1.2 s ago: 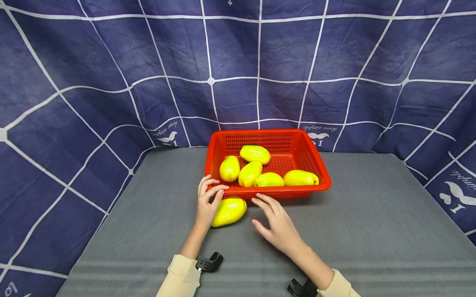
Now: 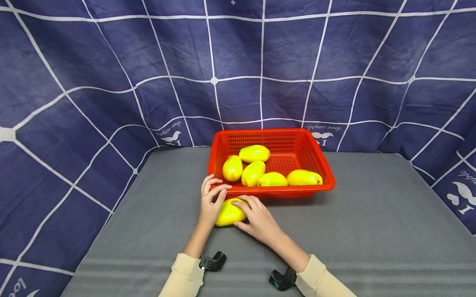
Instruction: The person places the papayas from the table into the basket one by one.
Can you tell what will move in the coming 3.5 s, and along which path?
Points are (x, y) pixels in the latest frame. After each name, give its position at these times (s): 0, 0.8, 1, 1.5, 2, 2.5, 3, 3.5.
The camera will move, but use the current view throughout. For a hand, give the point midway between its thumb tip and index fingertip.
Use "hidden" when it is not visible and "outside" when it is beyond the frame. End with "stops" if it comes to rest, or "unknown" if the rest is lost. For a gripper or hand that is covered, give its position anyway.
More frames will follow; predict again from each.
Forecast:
yellow papaya: (231, 212) (249, 219) (253, 219) (263, 200) (289, 172) (284, 158) stops
right hand: (231, 215) (250, 223) (255, 224) (269, 206) (294, 177) (294, 178) (323, 170) (346, 176)

